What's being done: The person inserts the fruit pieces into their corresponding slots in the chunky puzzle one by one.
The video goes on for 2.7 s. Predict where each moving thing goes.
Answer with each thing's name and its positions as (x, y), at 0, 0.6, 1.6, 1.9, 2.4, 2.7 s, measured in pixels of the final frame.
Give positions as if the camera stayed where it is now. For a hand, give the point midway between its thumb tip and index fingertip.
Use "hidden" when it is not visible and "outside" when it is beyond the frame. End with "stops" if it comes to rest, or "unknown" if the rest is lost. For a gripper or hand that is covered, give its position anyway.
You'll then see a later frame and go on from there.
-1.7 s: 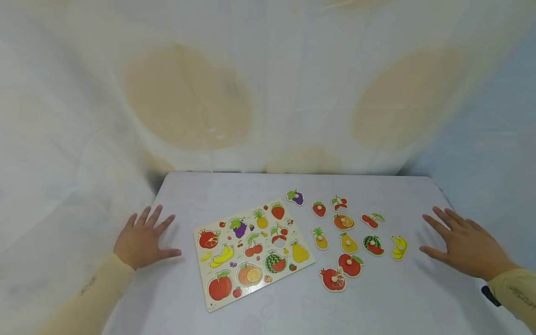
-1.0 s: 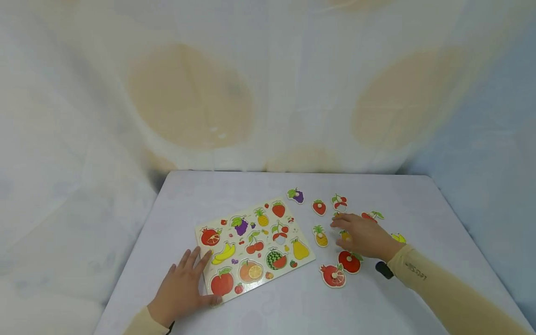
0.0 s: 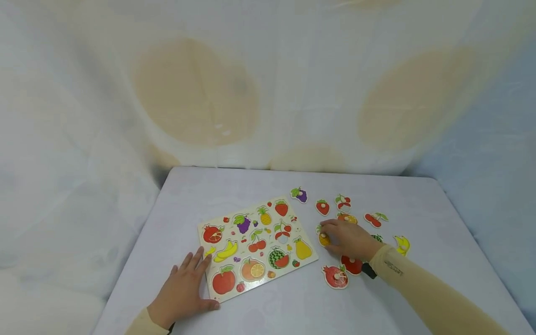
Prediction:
pineapple puzzle piece: (324, 237) (324, 237) (323, 232) (316, 226) (282, 219) hidden
right hand: (323, 242) (323, 242) (322, 238) (316, 232) (283, 223) unknown

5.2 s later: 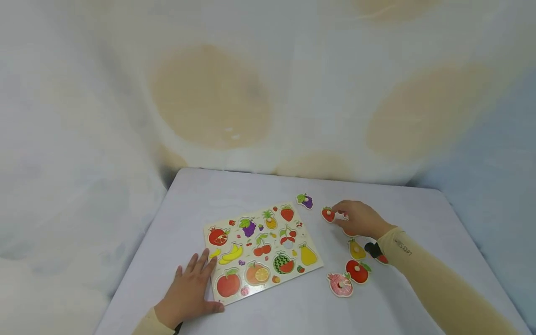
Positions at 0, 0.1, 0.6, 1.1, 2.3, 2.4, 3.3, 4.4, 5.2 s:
strawberry puzzle piece: (328, 214) (328, 214) (328, 214) (329, 216) (329, 216) (329, 217) (328, 219) (304, 216) (289, 214)
right hand: (333, 219) (340, 221) (343, 224) (329, 217) (329, 219) (329, 220) (327, 223) (304, 220) (291, 217)

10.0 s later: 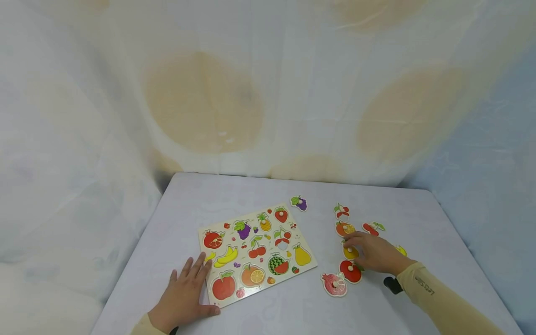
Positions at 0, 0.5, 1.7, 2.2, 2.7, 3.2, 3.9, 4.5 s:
yellow pear puzzle piece: (351, 250) (351, 251) (352, 250) (352, 250) (351, 248) (338, 243) (311, 251) (303, 256)
right hand: (349, 255) (349, 255) (350, 256) (351, 256) (350, 253) (336, 248) (310, 255) (302, 259)

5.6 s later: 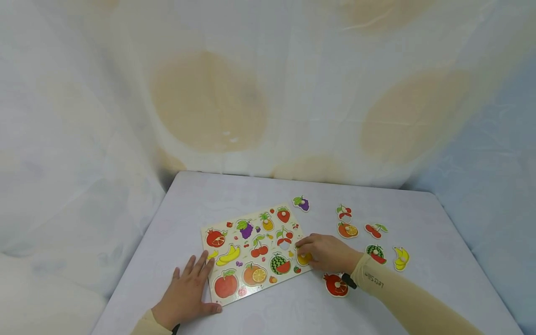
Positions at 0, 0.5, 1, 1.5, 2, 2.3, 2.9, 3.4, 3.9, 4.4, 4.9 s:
right hand: (303, 259) (303, 259) (303, 258) (321, 244) (348, 233) (349, 234) (346, 234) stops

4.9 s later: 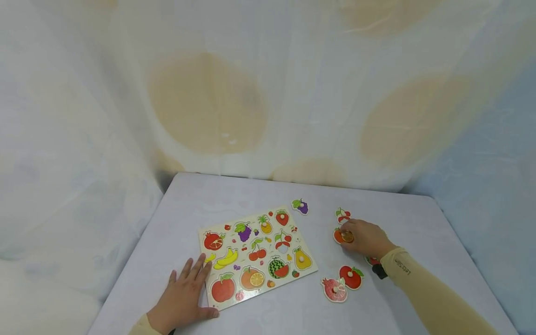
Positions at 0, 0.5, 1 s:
orange fruit puzzle piece: (343, 236) (336, 235) (314, 237)
right hand: (342, 240) (333, 239) (314, 241)

